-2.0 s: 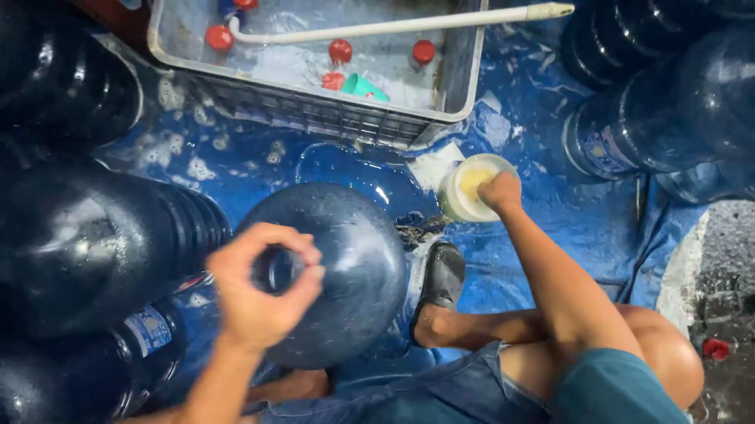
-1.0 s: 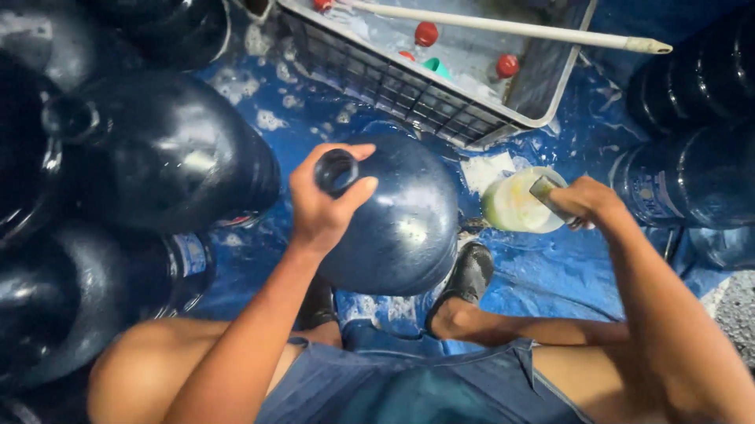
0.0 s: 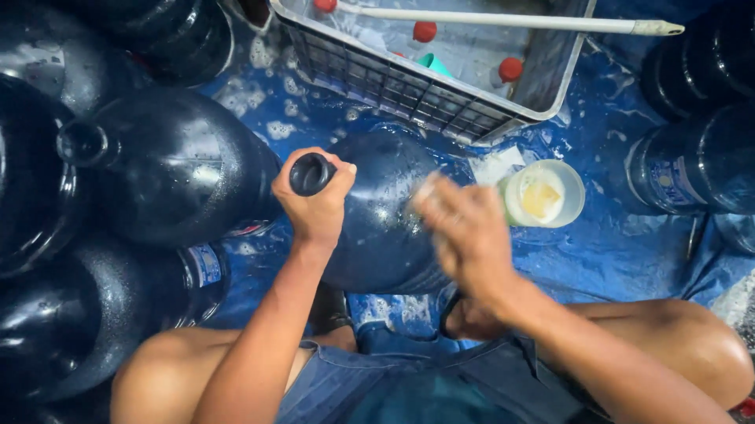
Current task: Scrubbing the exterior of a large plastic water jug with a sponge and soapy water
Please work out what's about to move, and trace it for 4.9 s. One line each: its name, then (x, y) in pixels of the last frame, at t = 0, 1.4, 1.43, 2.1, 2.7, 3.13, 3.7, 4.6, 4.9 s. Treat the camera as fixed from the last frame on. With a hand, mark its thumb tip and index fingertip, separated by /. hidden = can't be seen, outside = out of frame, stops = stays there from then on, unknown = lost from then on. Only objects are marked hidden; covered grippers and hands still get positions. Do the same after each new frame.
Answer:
large blue plastic water jug: (377, 214) (369, 224) (369, 224) (372, 245) (364, 235) (365, 230) (368, 226) (374, 238) (373, 240)
small scouring sponge: (425, 193) (428, 194) (419, 198) (409, 197) (420, 247) (439, 234) (391, 283) (411, 198) (391, 202)
left hand: (352, 168)/(334, 167) (334, 189)/(319, 179) (335, 190)/(319, 179) (345, 208)/(332, 197) (335, 203)/(320, 191) (332, 194)/(315, 183) (321, 187)/(305, 175) (345, 199)/(335, 189) (348, 204)/(337, 194)
right hand: (434, 222)/(413, 200) (454, 221)/(426, 189) (446, 233)/(413, 206) (435, 220)/(400, 195) (438, 278)/(413, 252) (436, 265)/(427, 241) (401, 311)/(378, 294) (437, 228)/(403, 196) (424, 233)/(379, 202)

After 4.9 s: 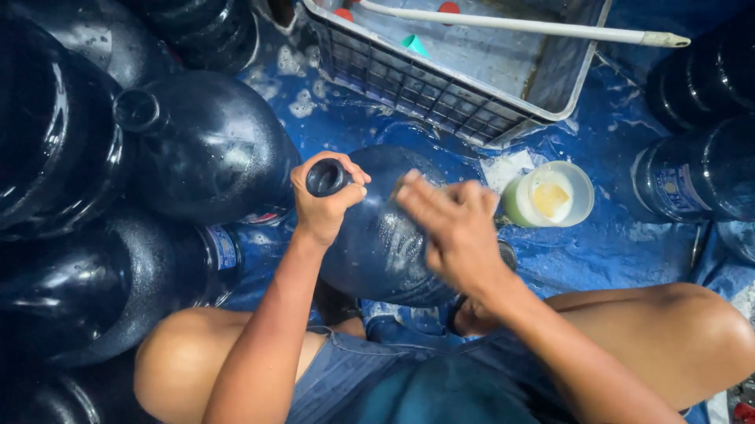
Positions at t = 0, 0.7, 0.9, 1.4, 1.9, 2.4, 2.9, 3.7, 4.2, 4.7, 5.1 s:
large blue plastic water jug: (387, 226) (387, 226) (400, 218) (400, 218) (400, 240) (390, 226) (381, 228) stops
small scouring sponge: (407, 188) (423, 179) (402, 196) (391, 175) (431, 170) (392, 229) (431, 200) (414, 282) (441, 218) (386, 274) (400, 286)
left hand: (364, 190)/(355, 181) (365, 191)/(354, 182) (383, 181)/(366, 175) (387, 179)/(368, 150) (405, 208)/(379, 142) (364, 175)/(326, 137) (344, 164)/(322, 158) (355, 188)/(346, 167) (359, 191)/(352, 169) stops
right hand: (437, 219)/(395, 187) (442, 218)/(421, 175) (385, 238)/(395, 193) (403, 246)/(391, 176) (435, 223)/(428, 163) (433, 271)/(392, 229) (450, 234)/(428, 205) (429, 319)/(416, 289) (459, 264)/(447, 220) (416, 319)/(377, 278) (418, 322)/(397, 298)

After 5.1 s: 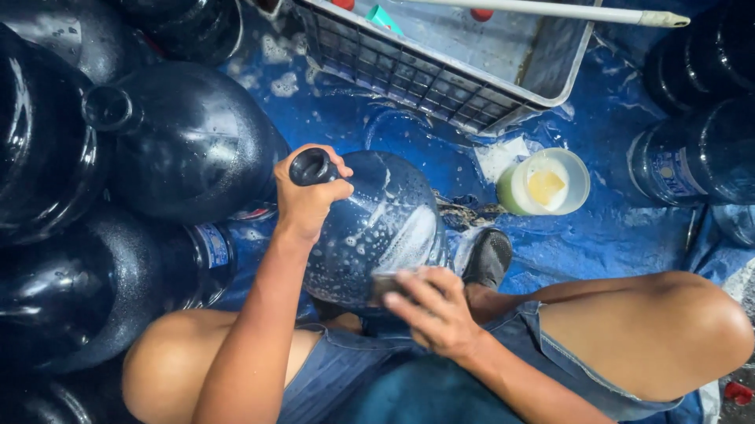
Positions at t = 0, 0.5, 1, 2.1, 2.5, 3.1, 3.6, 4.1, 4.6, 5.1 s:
small scouring sponge: (389, 286) (443, 228) (399, 247) (391, 231) (378, 195) (392, 254) (435, 219) (384, 281) (411, 236) (375, 245)
left hand: (347, 189)/(341, 169) (345, 196)/(335, 171) (348, 203)/(334, 178) (359, 217)/(353, 194) (375, 216)/(370, 146) (344, 173)/(321, 153) (344, 178)/(329, 162) (350, 182)/(335, 166) (354, 192)/(339, 172) (361, 195)/(350, 175)
right hand: (408, 323)/(386, 299) (447, 258)/(446, 232) (425, 283)/(398, 250) (419, 281)/(388, 232) (381, 224)/(384, 183) (431, 294)/(391, 255) (444, 252)/(434, 227) (418, 302)/(384, 287) (451, 261)/(407, 234) (424, 277)/(367, 247)

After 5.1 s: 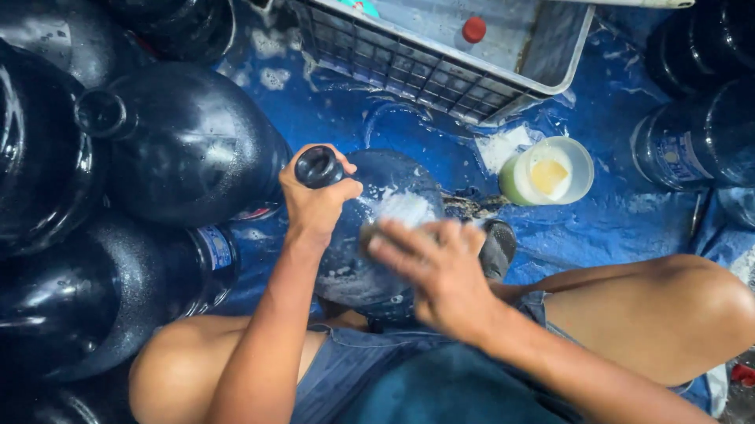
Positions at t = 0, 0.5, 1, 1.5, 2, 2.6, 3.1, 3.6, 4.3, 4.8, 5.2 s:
large blue plastic water jug: (375, 231) (376, 235) (365, 233) (364, 237) (366, 232) (364, 237) (361, 234) stops
small scouring sponge: (375, 240) (430, 202) (408, 244) (440, 220) (376, 249) (385, 187) (351, 213) (372, 229) (390, 251) (403, 247) (416, 239)
left hand: (359, 190)/(347, 170) (353, 190)/(340, 169) (339, 189)/(322, 164) (342, 202)/(324, 170) (339, 200)/(333, 166) (357, 198)/(345, 169) (344, 167)/(342, 172) (334, 158)/(309, 155) (324, 164)/(308, 152) (327, 168)/(312, 157) (328, 167)/(315, 156)
right hand: (425, 271)/(367, 243) (458, 238)/(428, 206) (425, 276)/(405, 253) (457, 255)/(440, 230) (413, 293)/(376, 253) (426, 222)/(380, 188) (398, 263)/(351, 213) (409, 270)/(372, 233) (410, 279)/(389, 259) (425, 278)/(402, 246) (428, 265)/(410, 243)

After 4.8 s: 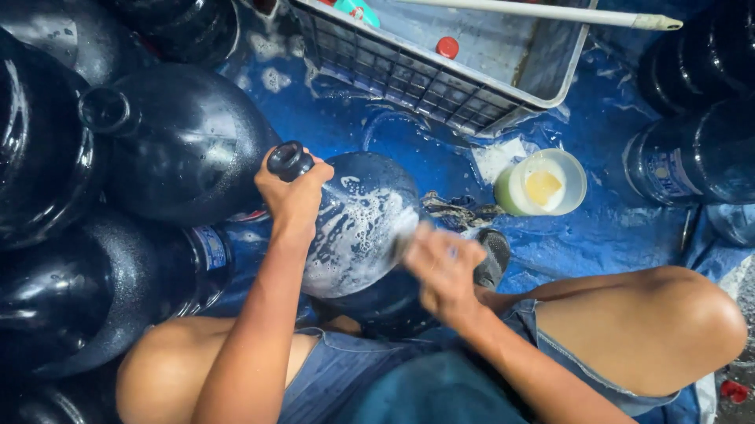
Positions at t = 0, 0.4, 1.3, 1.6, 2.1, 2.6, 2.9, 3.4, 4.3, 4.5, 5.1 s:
small scouring sponge: (403, 247) (416, 240) (351, 268) (389, 230) (413, 258) (427, 227) (436, 206) (371, 266) (373, 220) (407, 191) (412, 211)
left hand: (331, 168)/(316, 157) (332, 168)/(319, 156) (352, 181)/(346, 170) (352, 184)/(342, 171) (348, 187)/(333, 166) (346, 186)/(337, 162) (352, 190)/(343, 162) (351, 191)/(344, 164) (363, 190)/(351, 173) (364, 192)/(354, 175) (340, 173)/(323, 160)
right hand: (425, 279)/(402, 247) (427, 266)/(410, 243) (388, 301)/(341, 269) (429, 275)/(389, 236) (436, 282)/(413, 259) (436, 256)/(430, 234) (452, 253)/(440, 207) (417, 311)/(370, 268) (413, 263)/(370, 217) (435, 234)/(403, 182) (442, 248)/(412, 208)

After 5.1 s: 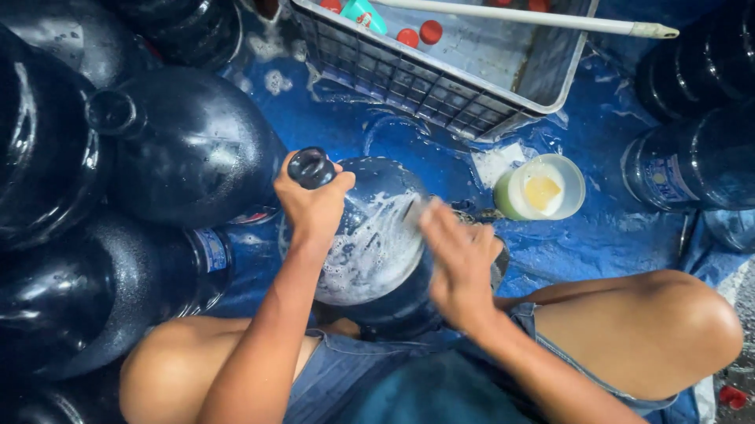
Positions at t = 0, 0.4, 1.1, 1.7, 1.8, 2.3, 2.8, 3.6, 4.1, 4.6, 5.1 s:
small scouring sponge: (418, 214) (435, 211) (438, 222) (410, 265) (434, 218) (389, 243) (407, 201) (432, 208) (394, 293) (430, 242) (392, 206)
left hand: (345, 176)/(328, 162) (341, 175)/(325, 162) (343, 173)/(325, 160) (348, 179)/(338, 167) (352, 181)/(340, 168) (356, 183)/(344, 169) (358, 185)/(345, 171) (357, 186)/(342, 169) (348, 184)/(332, 169) (355, 191)/(340, 169) (377, 199)/(358, 182)
right hand: (446, 252)/(418, 211) (444, 239)/(440, 211) (440, 251)/(440, 227) (422, 300)/(408, 274) (441, 255)/(434, 220) (417, 284)/(386, 250) (443, 237)/(403, 203) (450, 246)/(434, 211) (409, 325)/(391, 304) (436, 280)/(432, 244) (429, 242)/(388, 207)

